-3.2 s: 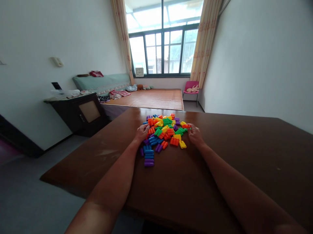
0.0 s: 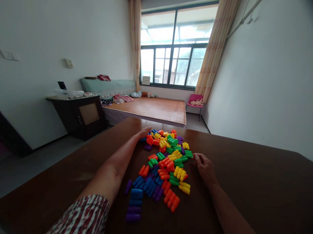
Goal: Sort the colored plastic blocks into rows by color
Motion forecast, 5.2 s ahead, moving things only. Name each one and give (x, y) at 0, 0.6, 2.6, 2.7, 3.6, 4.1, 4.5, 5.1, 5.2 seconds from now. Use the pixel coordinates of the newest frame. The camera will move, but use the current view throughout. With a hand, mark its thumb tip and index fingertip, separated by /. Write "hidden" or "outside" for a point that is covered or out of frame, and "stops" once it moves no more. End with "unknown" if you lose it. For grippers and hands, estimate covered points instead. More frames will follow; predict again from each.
pile of colored plastic blocks: (163, 165) (168, 168) (170, 176) (170, 176) (171, 183) (175, 181) (176, 179) (170, 178) (170, 178)
left hand: (153, 128)/(153, 129) (171, 152)/(173, 149) (181, 136)/(178, 136) unknown
right hand: (195, 155)/(193, 155) (200, 153)/(196, 153) (197, 154)/(194, 155) (197, 154)/(194, 154) (199, 153)/(195, 153) (201, 153)/(196, 153) (203, 153)/(198, 153) (200, 153)/(196, 154) (198, 153)/(195, 154)

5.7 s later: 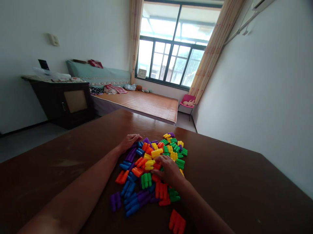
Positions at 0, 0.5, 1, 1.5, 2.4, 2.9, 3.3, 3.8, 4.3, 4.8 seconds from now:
orange plastic block: (157, 166) (198, 144) (203, 154) (203, 155) (207, 149) stops
orange plastic block: hidden hidden hidden hidden hidden (147, 148) (147, 148) (148, 150) (155, 146) (187, 161)
left hand: (140, 135)/(142, 139) (141, 135)/(142, 139) (140, 135)/(142, 139) (140, 134)/(141, 137) (141, 135)/(141, 138) (141, 134)/(142, 138) (140, 135)/(142, 138) (146, 149)/(149, 144) (155, 145)/(152, 143) (148, 137)/(148, 136)
right hand: (153, 171)/(155, 163) (193, 145)/(195, 142) (200, 152)/(203, 150) (203, 158)/(202, 151) (209, 151)/(208, 148) (171, 155)/(169, 154) (166, 161)/(166, 158) (172, 153)/(172, 151) (170, 152)/(169, 147) (196, 141)/(195, 141)

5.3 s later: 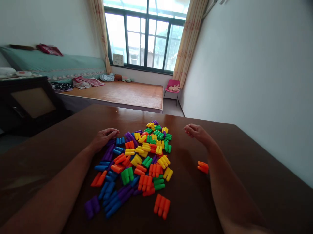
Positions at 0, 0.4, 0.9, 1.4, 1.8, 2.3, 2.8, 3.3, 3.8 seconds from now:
orange plastic block: (203, 167) (203, 167) (199, 132) (195, 131) stops
orange plastic block: (130, 145) (130, 145) (130, 145) (130, 145) (130, 145) (133, 144) (146, 143) (192, 126) (191, 129)
left hand: (118, 133)/(119, 133) (116, 130)/(117, 134) (119, 132)/(121, 134) (120, 132)/(121, 134) (121, 134)/(123, 135) (131, 146)/(132, 142) (143, 148)/(144, 147) (123, 134)/(123, 133) (119, 133)/(118, 131)
right hand: (187, 128)/(186, 131) (205, 170)/(199, 160) (198, 131)/(200, 132) (195, 131)/(197, 129) (190, 132)/(192, 129) (190, 126)/(189, 121) (143, 151)/(143, 143) (191, 129)/(191, 124) (191, 131)/(190, 126)

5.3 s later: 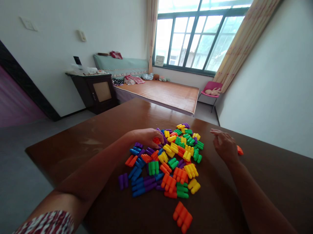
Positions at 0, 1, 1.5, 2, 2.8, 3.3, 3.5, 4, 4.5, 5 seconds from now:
orange plastic block: (156, 140) (247, 141) (240, 147) stops
orange plastic block: hidden hidden hidden hidden hidden hidden hidden (181, 139) (192, 141) (254, 155)
left hand: (158, 148)/(163, 145) (149, 118)/(149, 116) (145, 122)/(145, 120) (163, 132)/(167, 129) (167, 138)/(169, 137) (167, 141)/(167, 140) (166, 140)/(166, 137) (171, 142)/(175, 140) (172, 142)/(173, 140) (170, 141)/(172, 141)
right hand: (215, 137)/(211, 132) (240, 140)/(247, 137) (237, 148)/(238, 142) (246, 145)/(250, 139) (234, 142)/(230, 137) (230, 142)/(226, 137) (228, 141)/(224, 137) (191, 142)/(187, 135) (189, 144)/(188, 139) (253, 151)/(260, 157)

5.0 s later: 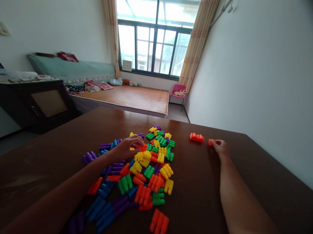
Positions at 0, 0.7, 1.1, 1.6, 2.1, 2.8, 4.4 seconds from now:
orange plastic block: (211, 142) (205, 141) stops
orange plastic block: (143, 148) (145, 149) (150, 150) (212, 137) (209, 140) stops
left hand: (141, 149)/(143, 148) (144, 149)/(146, 145) (148, 154)/(149, 148) (123, 130)/(122, 127) (119, 133)/(119, 131) (136, 153)/(140, 152) (140, 153)/(144, 149)
right hand: (210, 139)/(216, 142) (183, 130)/(181, 129) (149, 157)/(152, 149) (209, 134)/(213, 135) (207, 137)/(210, 139) (208, 135)/(213, 133) unknown

